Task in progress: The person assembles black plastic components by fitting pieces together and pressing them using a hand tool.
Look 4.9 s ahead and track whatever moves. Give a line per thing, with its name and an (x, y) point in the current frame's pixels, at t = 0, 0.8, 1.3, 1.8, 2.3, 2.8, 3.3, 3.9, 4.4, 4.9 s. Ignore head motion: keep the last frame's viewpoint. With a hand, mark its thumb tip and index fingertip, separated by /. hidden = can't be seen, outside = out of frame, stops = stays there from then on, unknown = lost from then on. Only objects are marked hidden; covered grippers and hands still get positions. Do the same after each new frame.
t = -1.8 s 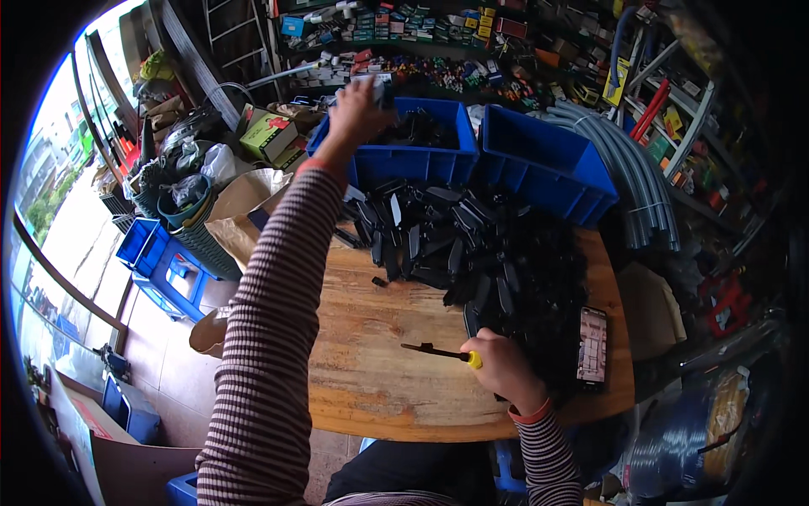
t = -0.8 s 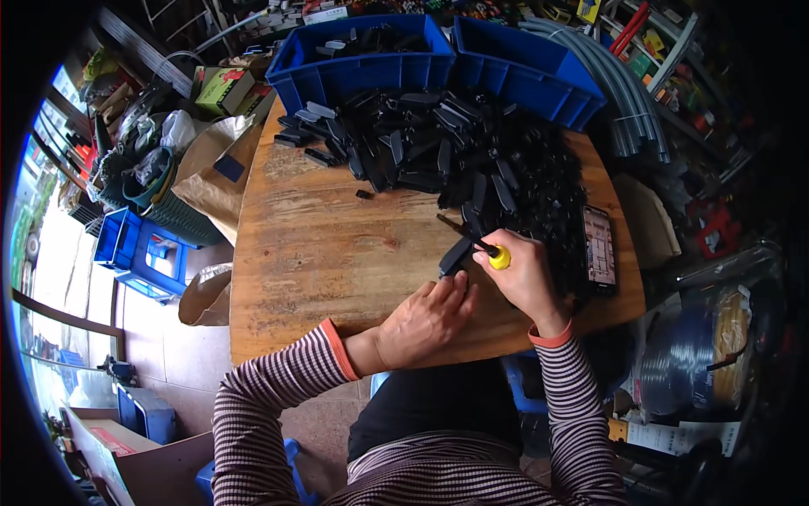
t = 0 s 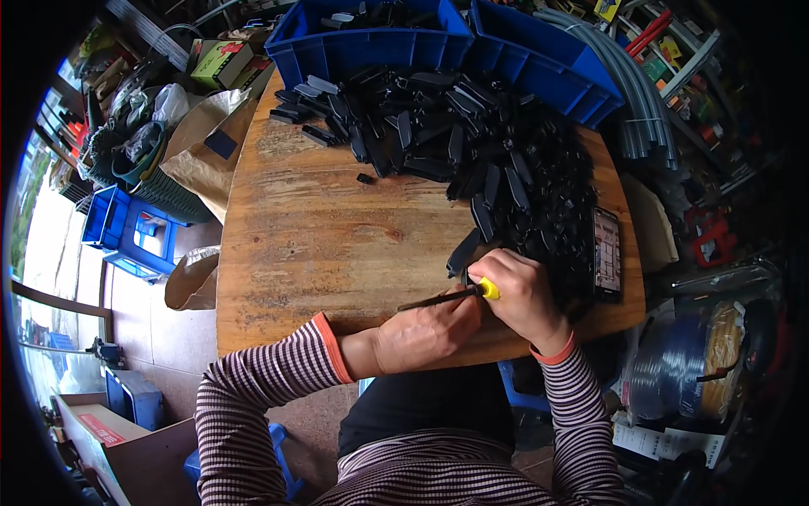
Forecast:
yellow-handled screwdriver: (487, 288) (522, 275) (557, 276) (535, 310) (536, 299) (534, 295) (502, 276) (491, 286) (558, 248) (542, 294)
black oblong plastic part: (464, 252) (464, 252) (467, 246) (461, 250) (503, 315) (479, 290) (472, 279) (467, 278) (471, 285) hidden
black oblong plastic part: (466, 281) hidden hidden hidden (453, 307) hidden hidden hidden hidden hidden
left hand: (450, 330)/(473, 305) (455, 319)/(477, 302) (422, 285)/(444, 249) (426, 265)/(450, 234) (445, 339)/(484, 307) (446, 320)/(489, 299) (447, 321)/(478, 294) (446, 319)/(470, 295) (443, 326)/(474, 302) (449, 300)/(482, 285)
right hand: (482, 277)/(479, 270) (507, 274)/(513, 265) (533, 275)/(544, 267) (506, 304)/(524, 295) (513, 291)/(526, 282) (515, 291)/(523, 281) (488, 279)/(493, 264) (484, 280)/(487, 272) (480, 250)/(488, 243) (525, 288)/(531, 277)

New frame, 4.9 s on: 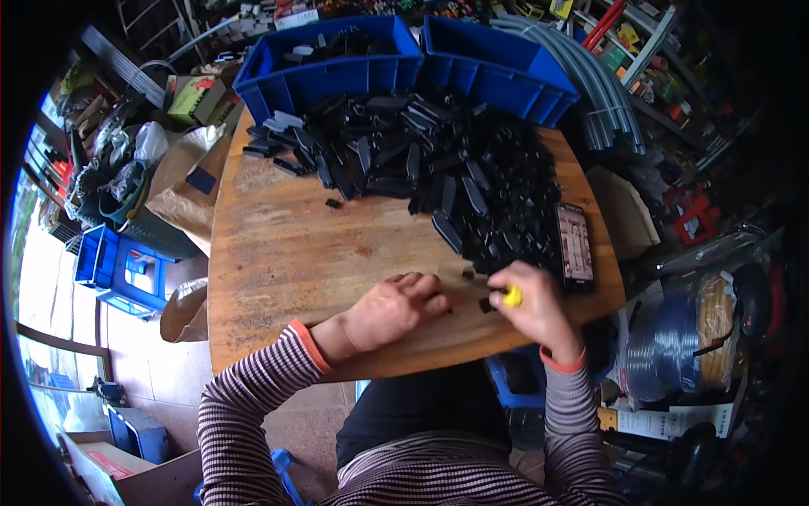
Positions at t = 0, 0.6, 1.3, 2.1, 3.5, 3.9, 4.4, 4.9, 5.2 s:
yellow-handled screwdriver: (511, 296) (496, 316) (468, 271) (516, 219) (487, 276) (465, 264) (454, 256) (484, 257) (488, 261)
black oblong plastic part: hidden hidden (432, 266) (439, 274) (383, 303) (423, 303) (426, 316) (425, 314) (425, 255)
black oblong plastic part: hidden hidden (444, 234) (444, 234) (394, 271) (420, 274) (416, 276) hidden hidden
left hand: (422, 312)/(451, 294) (386, 157)/(393, 139) (409, 305)/(425, 277) (421, 319)/(449, 292) (388, 303)/(397, 283) (422, 311)/(426, 290) (416, 327)/(424, 299) (416, 308)/(442, 285) (419, 261)/(432, 238)
right hand: (493, 293)/(498, 281) (485, 314)/(489, 303) (449, 264)/(453, 255) (446, 226)/(452, 226) (463, 274)/(474, 265) (444, 262)/(451, 255) (438, 251)/(439, 247) (469, 255)/(473, 248) (477, 261)/(483, 253)

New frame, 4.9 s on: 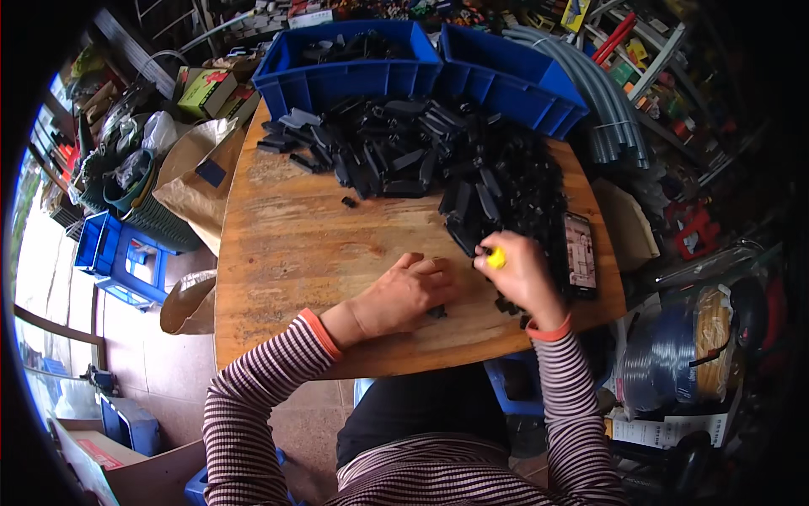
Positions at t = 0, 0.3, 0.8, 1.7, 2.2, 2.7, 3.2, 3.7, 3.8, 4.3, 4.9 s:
yellow-handled screwdriver: (496, 258) (499, 262) (547, 272) (473, 273) (484, 232) (501, 276) (508, 283) (514, 280) (514, 276) (489, 291) (456, 265)
black oblong plastic part: (436, 311) (438, 253) (443, 258) (463, 329) (463, 326) (419, 244) (429, 257) (421, 255) (413, 266) (411, 306) (443, 332)
black oblong plastic part: (461, 237) (461, 237) (455, 272) (457, 278) (456, 275) hidden hidden hidden hidden hidden hidden
black oblong plastic part: (403, 188) (403, 188) (403, 188) (403, 188) (403, 188) (403, 188) (422, 219) (430, 247) (432, 261) (421, 270) (432, 272)
left hand: (427, 305)/(454, 283) (431, 259)/(446, 237) (442, 268)/(446, 253) (443, 318)/(461, 299) (443, 320)/(461, 302) (404, 242)/(424, 224) (401, 252)/(417, 233) (415, 263)/(417, 251) (425, 288)/(424, 273) (405, 321)/(407, 287) (420, 326)/(426, 308)
right hand: (481, 255)/(486, 248) (488, 262)/(494, 254) (512, 270)/(516, 268) (461, 268)/(468, 262) (458, 230)/(460, 229) (491, 280)/(494, 267) (491, 282)/(500, 274) (495, 280)/(495, 270) (493, 281)/(491, 270) (485, 293)/(479, 285) (443, 264)/(445, 256)

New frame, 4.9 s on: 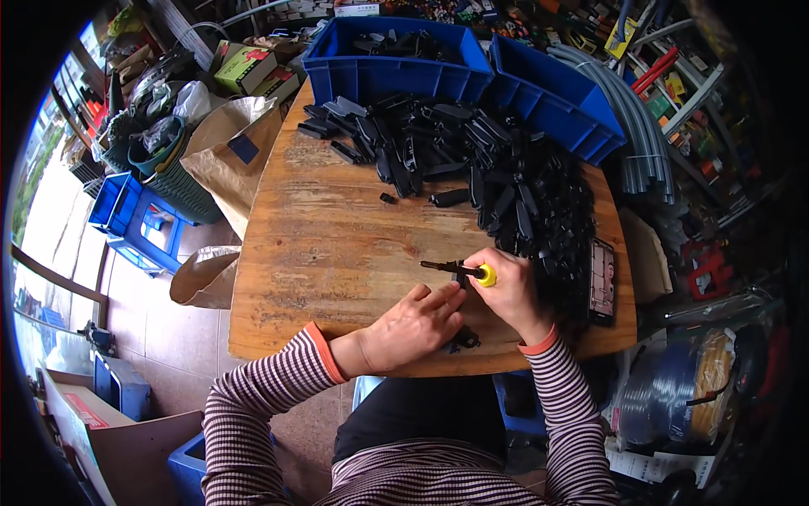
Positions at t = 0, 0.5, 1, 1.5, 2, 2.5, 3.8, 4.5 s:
yellow-handled screwdriver: (484, 275) (482, 278) (592, 250) (588, 354) (583, 362) (520, 326) (630, 364) (603, 355)
black oblong plastic part: hidden hidden hidden hidden hidden (448, 266) (477, 292) (477, 292)
black oblong plastic part: hidden hidden hidden hidden hidden (433, 243) (425, 253) (446, 261)
black oblong plastic part: hidden hidden hidden hidden hidden (425, 243) (425, 271) (425, 271)
left hand: (441, 331)/(448, 314) (439, 333)/(452, 314) (444, 315)/(462, 300) (434, 95)/(453, 66) (471, 158)/(499, 131) (440, 255)/(433, 221) (543, 365)/(572, 338) (436, 285)/(457, 267)
right hand: (471, 272)/(475, 264) (470, 266)/(476, 262) (557, 229)/(559, 231) (565, 336)/(568, 340) (563, 341)/(568, 344) (518, 324)/(518, 311) (628, 342)/(631, 342) (593, 335)/(599, 332)

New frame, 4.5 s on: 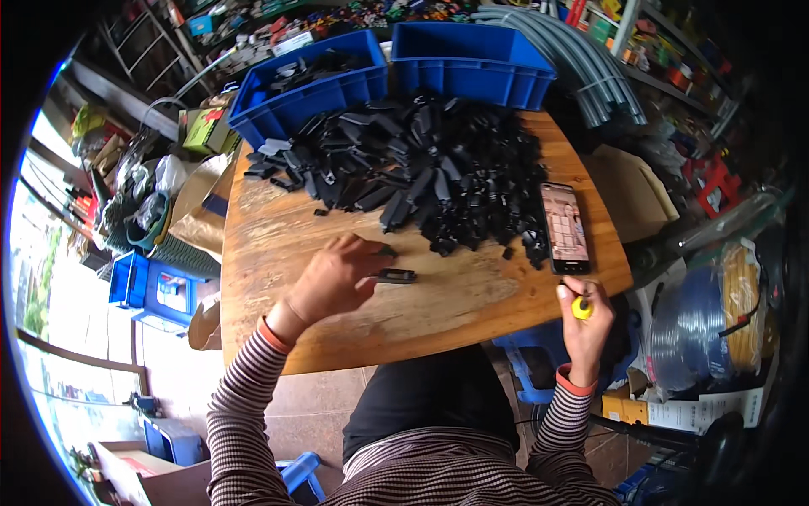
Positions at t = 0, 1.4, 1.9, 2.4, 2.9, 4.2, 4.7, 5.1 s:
yellow-handled screwdriver: (582, 307) (429, 278) (428, 276) (431, 224) (529, 257) (514, 263) (450, 291) (447, 302)
black oblong plastic part: (383, 253) (369, 250) (369, 250) (369, 250) (381, 242) (428, 280) (429, 286) (431, 287)
left hand: (375, 278)/(391, 256) (409, 326)/(422, 305) (414, 330)/(425, 308) (413, 322)/(429, 300) (380, 256)/(387, 231) (420, 331)/(441, 308) (422, 343)/(437, 324) (423, 346)/(436, 329)
right hand: (563, 288)/(570, 283) (429, 276)/(426, 269) (431, 273)/(429, 265) (409, 216)/(414, 223) (511, 258)/(524, 253) (495, 273)/(501, 258) (445, 286)/(439, 278) (443, 291)/(437, 283)

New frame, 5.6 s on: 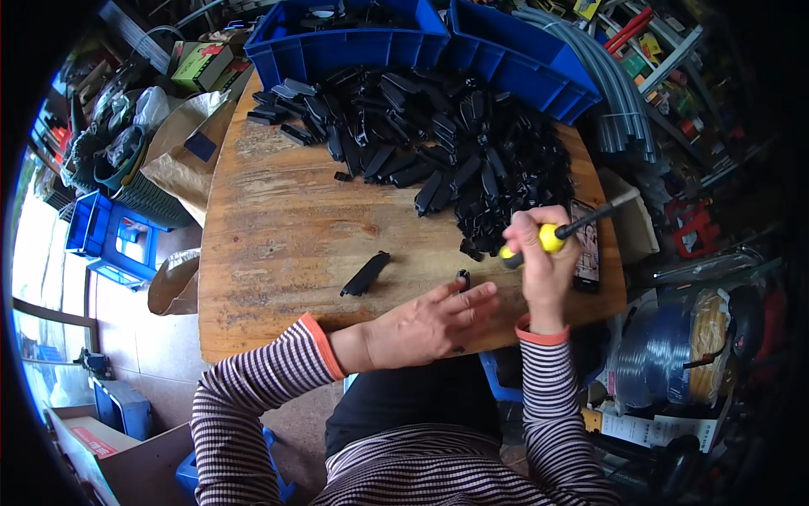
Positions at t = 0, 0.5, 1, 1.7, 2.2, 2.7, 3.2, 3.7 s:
yellow-handled screwdriver: (551, 237) (480, 255) (515, 263) (448, 260) (449, 259) (447, 260) (524, 204) (468, 255)
black oblong plastic part: (365, 275) (376, 275) (421, 257) (436, 258) (434, 256) (435, 259) (436, 246) (352, 10)
left hand: (452, 339)/(476, 316) (373, 295)/(370, 267) (400, 269)/(400, 250) (419, 317)/(438, 292) (421, 320)/(439, 292) (417, 325)/(440, 290) (419, 305)/(449, 282) (355, 35)/(356, 13)
right hand: (507, 222)/(512, 227) (476, 255)/(480, 245) (491, 261)/(498, 250) (446, 254)/(441, 242) (452, 248)/(448, 238) (445, 252)/(445, 243) (473, 195)/(479, 199) (459, 256)/(460, 243)

